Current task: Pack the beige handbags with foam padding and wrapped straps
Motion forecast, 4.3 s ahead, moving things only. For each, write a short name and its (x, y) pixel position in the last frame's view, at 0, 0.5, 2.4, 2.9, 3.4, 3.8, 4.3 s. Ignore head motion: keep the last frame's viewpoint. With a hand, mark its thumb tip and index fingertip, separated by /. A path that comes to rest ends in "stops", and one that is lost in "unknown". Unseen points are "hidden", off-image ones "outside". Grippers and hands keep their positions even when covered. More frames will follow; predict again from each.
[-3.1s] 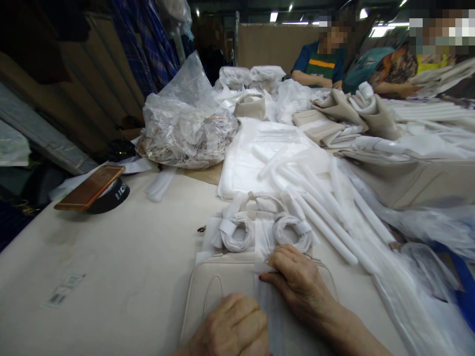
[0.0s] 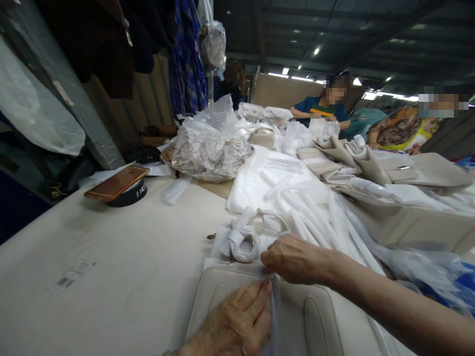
piece of clear tape: (266, 271) (269, 260) hidden hidden hidden hidden hidden
piece of clear tape: hidden hidden outside outside (377, 334) (267, 271) (269, 269)
right hand: (274, 265)/(274, 271) (271, 256)/(268, 248) outside outside outside (278, 266)/(278, 274) (271, 261)/(267, 245)

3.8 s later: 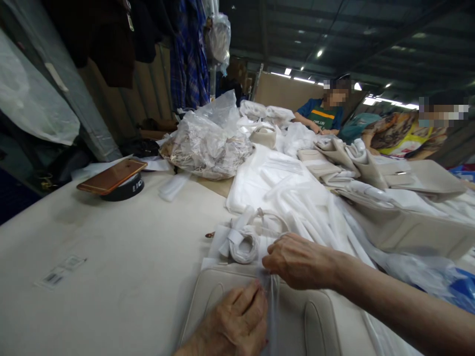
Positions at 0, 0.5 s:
right hand: (277, 267)/(278, 275) (271, 262)/(266, 246)

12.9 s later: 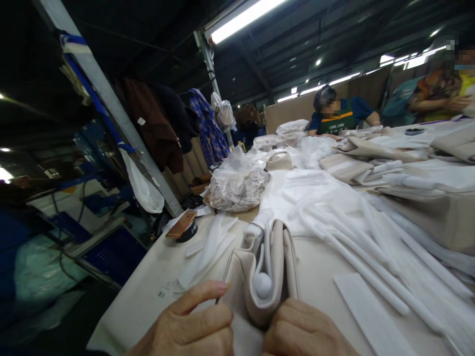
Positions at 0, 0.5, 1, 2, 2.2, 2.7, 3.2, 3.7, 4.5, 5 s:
beige handbag with wrapped straps: hidden hidden (271, 272) (284, 283) (292, 277) (297, 283) (299, 281) (268, 284) (261, 261) (258, 260)
flat white foam strip: (371, 318) (371, 318) (371, 318) (371, 318) (373, 323) (354, 306) (347, 332) (302, 316) (287, 260) (291, 264)

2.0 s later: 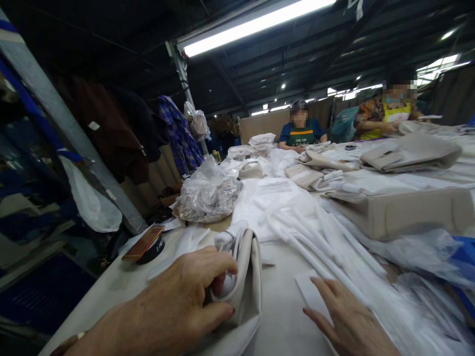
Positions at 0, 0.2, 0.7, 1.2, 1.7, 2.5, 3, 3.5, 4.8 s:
beige handbag with wrapped straps: (239, 292) (247, 285) (246, 289) (248, 287) (219, 297) (216, 273) (214, 273) (212, 273) (246, 284)
flat white foam strip: (318, 305) (326, 313) (294, 302) (292, 328) (255, 322) (245, 268) (250, 271) (254, 274) (271, 290)
left hand: (221, 307)/(228, 299) (230, 310)/(250, 320) (232, 315)/(245, 329) (258, 305)/(246, 338) (210, 284)/(219, 300) (200, 274)/(207, 288) (194, 274)/(203, 287) (191, 275)/(197, 271) (234, 277)/(242, 293)
right hand: (310, 306)/(310, 282) (338, 344)/(332, 299) (316, 316)/(292, 263) (279, 278)/(263, 251) (243, 266)/(238, 273) (239, 306)/(242, 324) unknown

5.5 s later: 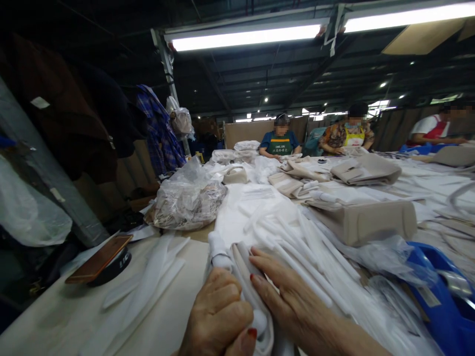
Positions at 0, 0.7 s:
flat white foam strip: (278, 321) (279, 337)
right hand: (258, 287)/(245, 270) (236, 271)/(226, 284)

